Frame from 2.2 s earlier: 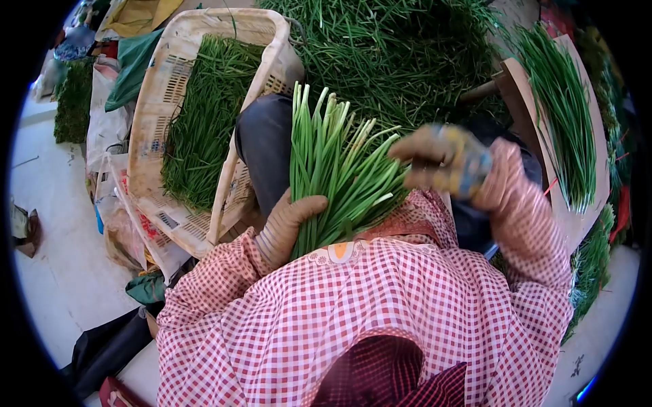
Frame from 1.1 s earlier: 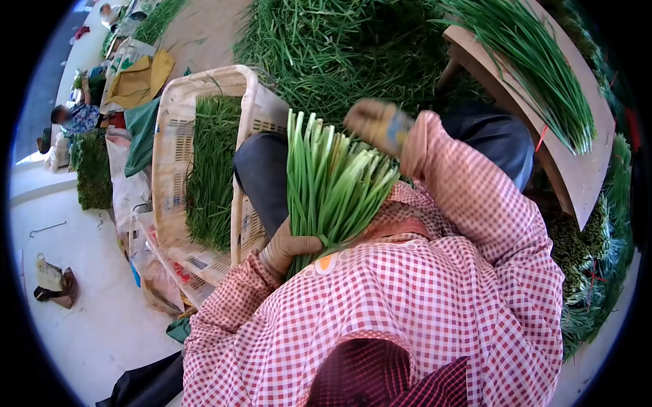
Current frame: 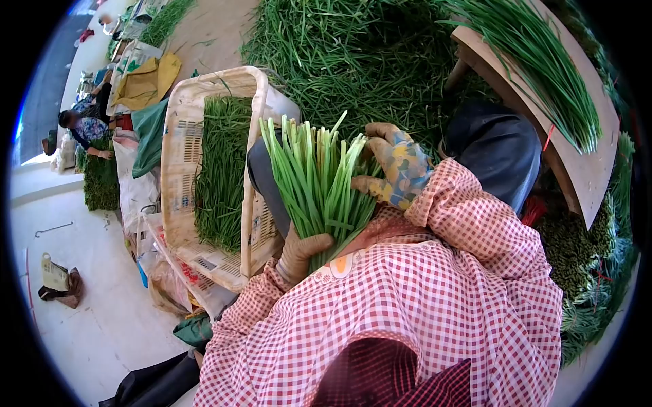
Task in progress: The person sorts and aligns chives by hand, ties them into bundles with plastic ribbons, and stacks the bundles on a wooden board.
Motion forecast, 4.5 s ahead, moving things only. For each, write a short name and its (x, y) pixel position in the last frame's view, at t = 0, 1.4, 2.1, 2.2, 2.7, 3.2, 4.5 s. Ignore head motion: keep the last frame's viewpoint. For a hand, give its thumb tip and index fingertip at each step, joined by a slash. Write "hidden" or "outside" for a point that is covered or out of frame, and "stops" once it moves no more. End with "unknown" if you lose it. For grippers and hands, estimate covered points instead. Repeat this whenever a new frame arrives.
left hand: (331, 241)/(335, 201) (334, 229)/(329, 193) (318, 237)/(330, 205) (318, 236)/(332, 206) (331, 232)/(327, 199) unknown
right hand: (359, 180)/(370, 133) (366, 172)/(355, 165) (408, 105)/(398, 80) (383, 149)/(362, 125) (388, 104)/(387, 100) (341, 150)/(343, 123) (339, 157)/(326, 119)

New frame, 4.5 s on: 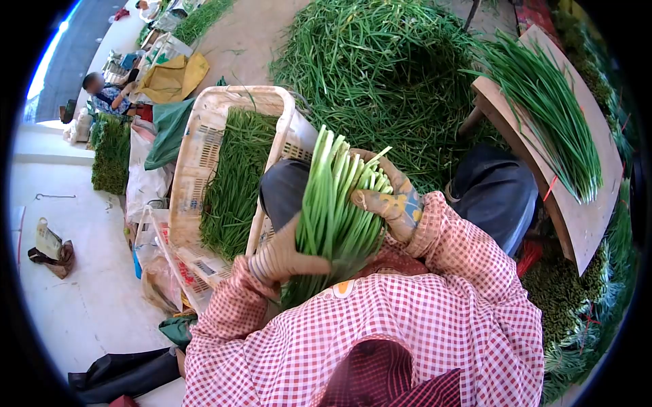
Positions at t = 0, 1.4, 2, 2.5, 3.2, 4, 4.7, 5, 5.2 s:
bunch of green chives: (334, 219) (429, 52) (368, 158) (351, 131) hidden hidden (439, 114) (384, 102) (393, 101)
left hand: (331, 265)/(328, 201) (295, 209)/(285, 180) (311, 169)/(391, 166) (367, 211)/(402, 176) unknown

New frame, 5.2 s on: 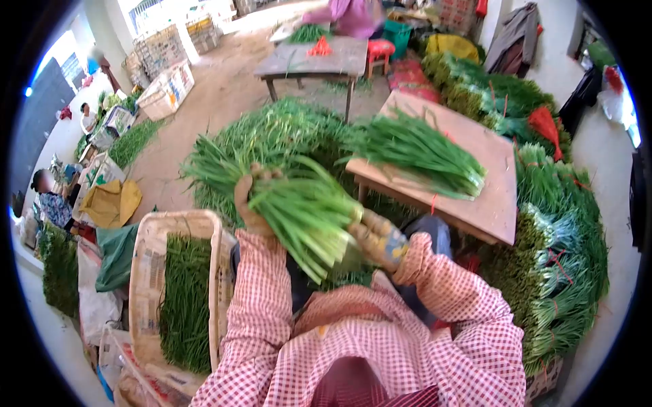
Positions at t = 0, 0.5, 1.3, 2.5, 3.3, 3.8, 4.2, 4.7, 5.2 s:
bunch of green chives: (280, 198) (270, 200) (281, 213) (248, 214) (248, 213) (245, 215) (243, 222) (247, 223) (249, 221)
left hand: (257, 188)/(259, 167) (232, 185)/(246, 178) (271, 195)/(273, 181) (205, 205)/(214, 196) (212, 202)/(225, 196) (224, 197)/(228, 194) (232, 208)/(228, 198) (228, 207)/(227, 198) (236, 207)/(231, 194)
right hand: (347, 229)/(339, 212) (381, 252)/(377, 234) (339, 212)/(337, 212) (320, 233)/(324, 194) (366, 258)/(366, 255) (314, 231)/(317, 227) (319, 253)/(319, 252) (315, 254)/(310, 236) (313, 255)/(309, 249)

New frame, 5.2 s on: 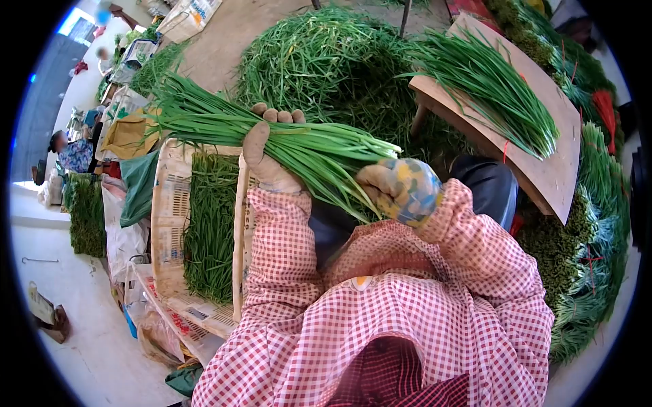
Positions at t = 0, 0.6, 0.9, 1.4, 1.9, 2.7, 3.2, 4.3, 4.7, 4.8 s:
bunch of green chives: (283, 142) (255, 146) (256, 145) (260, 139) (235, 144) (295, 16) (351, 84) (338, 83) (405, 134) (412, 155)
left hand: (265, 124)/(259, 107) (213, 128)/(222, 122) (207, 130)/(220, 122) (222, 120)/(237, 115) (243, 130)/(235, 121) (281, 1)/outside (415, 120)/(423, 120) (367, 114)/(372, 97) (321, 126)/(348, 103) (314, 128)/(340, 110)
right hand: (366, 192)/(361, 183) (403, 192)/(406, 155) (399, 183)/(401, 174) (347, 189)/(361, 86) (329, 201)/(323, 133) (400, 91)/(400, 30) (400, 71)/(397, 50) (413, 140)/(421, 94) (512, 205)/(514, 172) (512, 230)/(519, 200)

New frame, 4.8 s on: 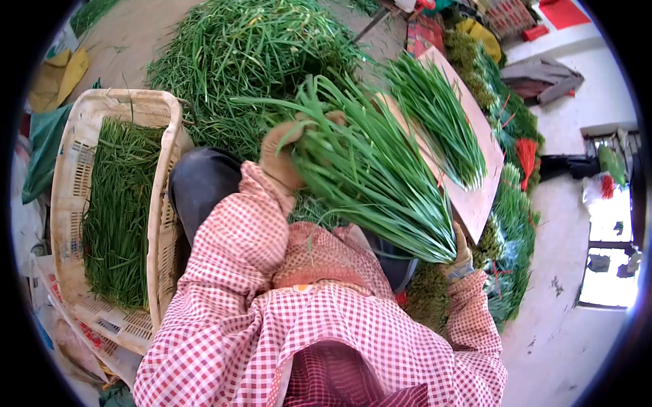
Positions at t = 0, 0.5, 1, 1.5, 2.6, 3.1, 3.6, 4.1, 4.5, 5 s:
bunch of green chives: (372, 173) (369, 210) (378, 210) (370, 204) (337, 61) (406, 141) (452, 118) (455, 126) (455, 133) (461, 133)
left hand: (298, 126)/(326, 113) (348, 174)/(343, 169) (372, 181)/(362, 183) (284, 124)/(278, 119) (431, 198)/(437, 172) (393, 112)/(412, 106) (406, 14)/(403, 17) (458, 173)/(484, 150) (454, 171)/(477, 147) (458, 171)/(480, 146)
right hand: (439, 246)/(448, 223) (427, 261)/(443, 241) (425, 260)/(438, 243) (425, 259)/(439, 240) (390, 64)/(388, 33) (435, 197)/(445, 174) (476, 171)/(481, 159) (483, 160)/(471, 164) (472, 179)/(476, 170) (496, 183)/(493, 177)

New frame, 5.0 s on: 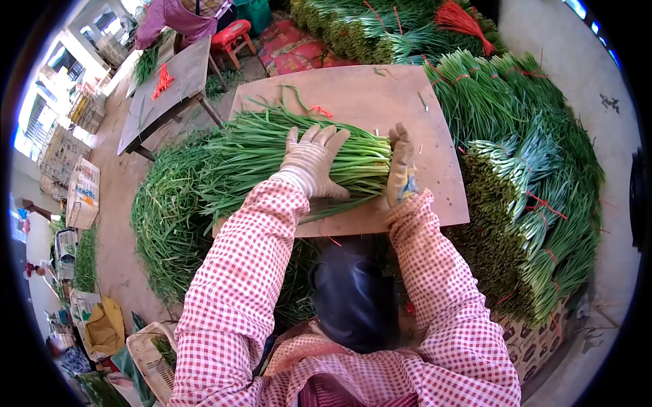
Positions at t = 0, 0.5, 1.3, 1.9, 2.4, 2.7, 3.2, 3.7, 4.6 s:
bunch of green chives: (301, 158) (296, 162) (282, 161) (277, 169) (273, 160) (285, 160) (281, 164) (271, 169) (268, 174)
red plastic ribbon: (334, 241) (334, 241) (334, 241) (334, 241) (334, 241) (334, 241) (334, 241) (316, 122) (309, 148)
left hand: (343, 196)/(342, 131) (342, 195)/(341, 127) (347, 194)/(344, 136) (351, 192)/(336, 137) (331, 188)/(333, 127) (333, 191)/(333, 138) (330, 193)/(325, 144) (332, 194)/(327, 141) (334, 195)/(330, 138)
right hand: (411, 140)/(409, 128) (403, 151)/(403, 143) (344, 161)/(354, 118) (326, 158)/(334, 145) (350, 188)/(346, 141) (347, 189)/(345, 141) (348, 185)/(340, 141) (330, 127)/(336, 119) (329, 146)/(321, 143)

